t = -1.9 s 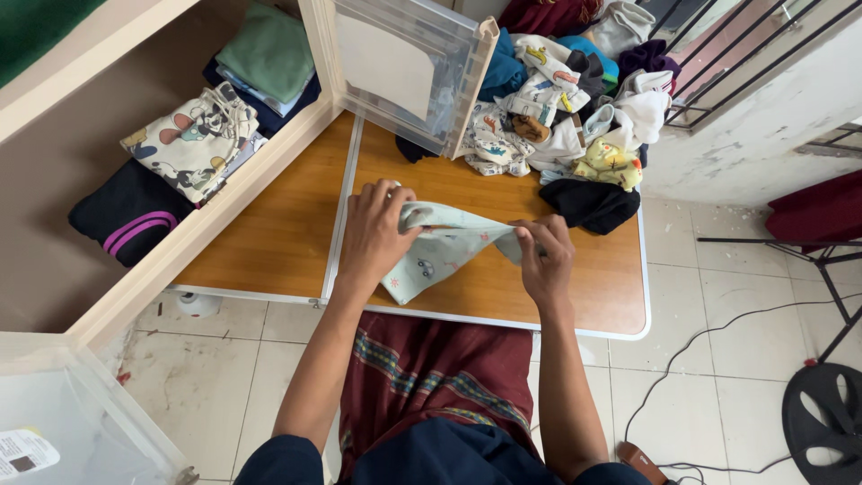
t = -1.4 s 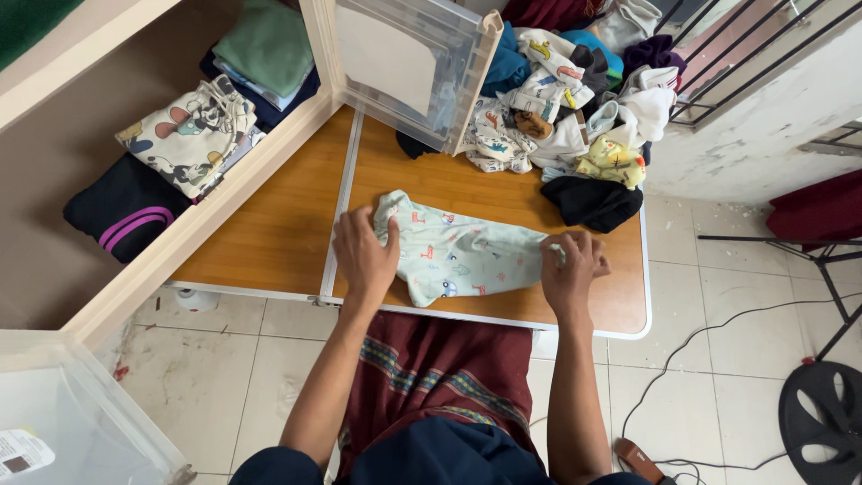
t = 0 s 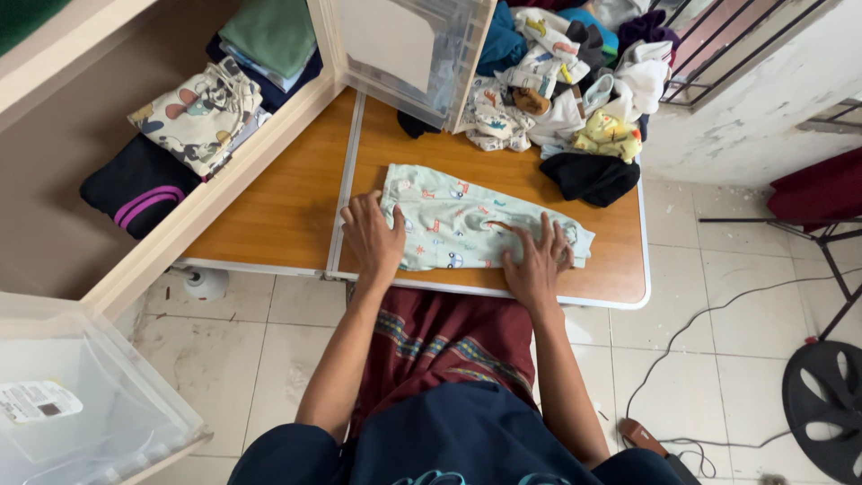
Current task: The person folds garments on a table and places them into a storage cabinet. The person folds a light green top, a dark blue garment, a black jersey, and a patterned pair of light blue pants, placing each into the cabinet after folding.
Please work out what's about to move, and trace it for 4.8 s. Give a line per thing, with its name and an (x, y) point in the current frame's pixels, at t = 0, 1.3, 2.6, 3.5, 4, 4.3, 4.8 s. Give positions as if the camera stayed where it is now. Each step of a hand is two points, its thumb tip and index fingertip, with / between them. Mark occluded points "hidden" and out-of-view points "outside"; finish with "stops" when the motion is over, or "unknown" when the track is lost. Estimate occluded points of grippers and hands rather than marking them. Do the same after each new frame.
light blue patterned pants: (465, 226) (465, 229) (470, 226) (461, 225) (436, 219) stops
left hand: (398, 207)/(376, 193) (389, 218)/(374, 216) (461, 232)/(454, 190) (446, 240)/(429, 190) (415, 217)/(395, 174) (434, 224)/(419, 189) (443, 229)/(438, 190)
right hand: (505, 254)/(515, 229) (517, 248)/(542, 252) (568, 211)/(567, 202) (513, 216)/(534, 186) (489, 205)/(509, 176) (479, 222)/(488, 206) (479, 255)/(484, 252)

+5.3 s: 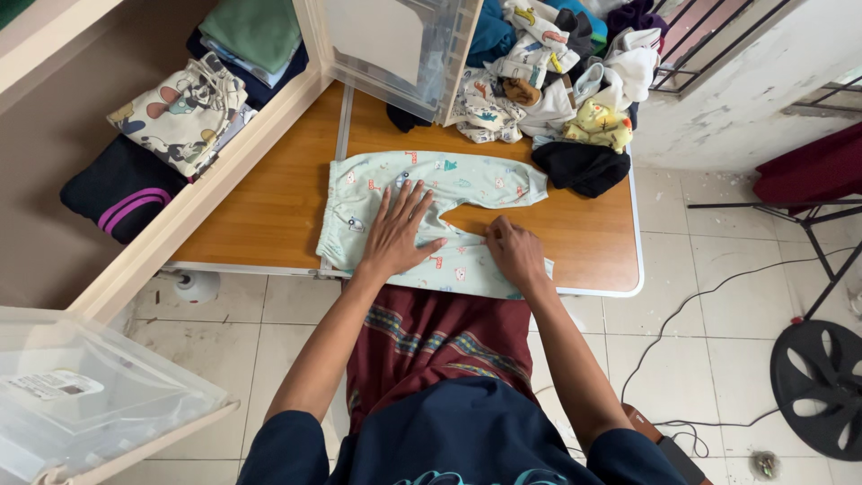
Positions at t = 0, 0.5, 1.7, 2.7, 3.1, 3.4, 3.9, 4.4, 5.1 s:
left hand: (443, 244)/(428, 191) (433, 242)/(426, 214) (416, 215)/(397, 178) (432, 243)/(411, 202) (442, 249)/(410, 194) (443, 248)/(422, 196) (441, 292)/(446, 264) (419, 289)/(432, 278) (384, 261)/(382, 253)
right hand: (488, 231)/(496, 230) (490, 223)/(502, 189) (487, 198)/(506, 174) (451, 245)/(479, 208) (468, 254)/(501, 213) (477, 268)/(505, 220) (501, 300)/(499, 265) (529, 296)/(520, 281) (556, 276)/(556, 264)

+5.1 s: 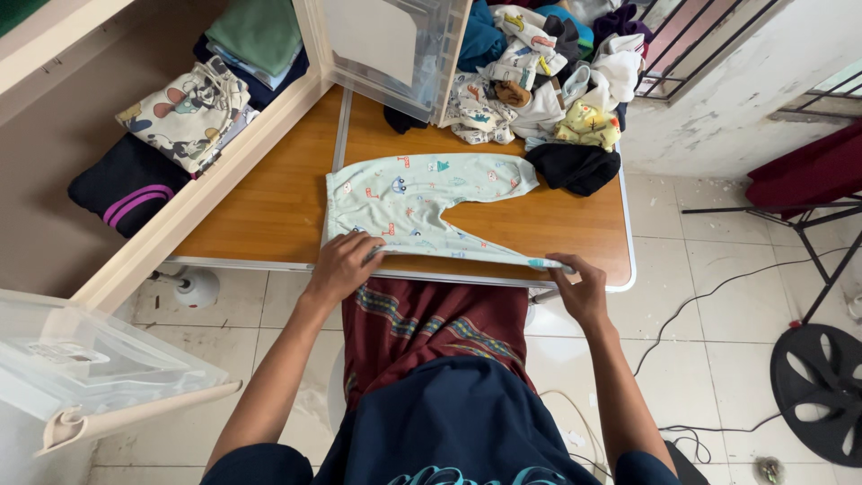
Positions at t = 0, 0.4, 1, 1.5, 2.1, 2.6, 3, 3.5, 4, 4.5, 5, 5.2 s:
light blue patterned pants: (428, 210) (431, 207) (441, 202) (433, 194) (426, 191) (424, 199) (426, 205) (424, 204) (425, 206) (427, 207) (449, 224) (451, 226)
left hand: (383, 253)/(382, 245) (367, 240)/(359, 236) (358, 209)/(349, 215) (351, 196)/(343, 185) (335, 184)/(330, 184) (333, 187)/(327, 183) (337, 191)/(322, 177) (416, 210)/(406, 192) (420, 224)/(405, 188) (411, 231)/(389, 187) (430, 247)/(413, 202) (437, 225)/(426, 204)
right hand: (550, 267)/(550, 254) (563, 252)/(562, 243) (557, 185)/(554, 183) (530, 152)/(536, 152) (516, 151)/(524, 150) (513, 168)/(526, 170) (510, 181)/(531, 160) (426, 211)/(426, 186) (447, 204)/(460, 170) (464, 200)/(482, 168) (491, 221)/(507, 189) (495, 228)/(510, 194)

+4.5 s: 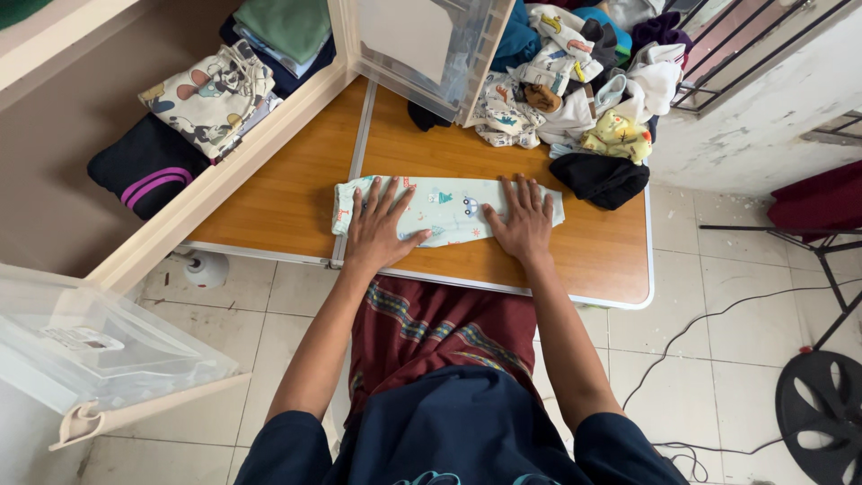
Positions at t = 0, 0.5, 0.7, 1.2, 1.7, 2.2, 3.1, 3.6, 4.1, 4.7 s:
light blue patterned pants: (447, 212) (468, 230) (470, 233) (477, 232) (479, 233) (477, 233) (474, 231) (474, 230) (471, 230) (466, 232)
left hand: (430, 235)/(410, 188) (447, 252)/(433, 205) (456, 231)/(446, 207) (502, 246)/(503, 213) (504, 248)/(505, 212) (467, 233)/(459, 198) (437, 217)/(420, 183) (430, 221)/(423, 188) (414, 220)/(401, 187) (411, 223)/(398, 187)
right hand: (486, 207)/(506, 176) (511, 231)/(530, 199) (515, 238)/(532, 205) (509, 237)/(526, 208) (532, 236)/(555, 208) (532, 235)/(555, 207) (488, 227)/(509, 197) (443, 229)/(451, 193) (444, 232)/(451, 194) (467, 230)/(487, 195)

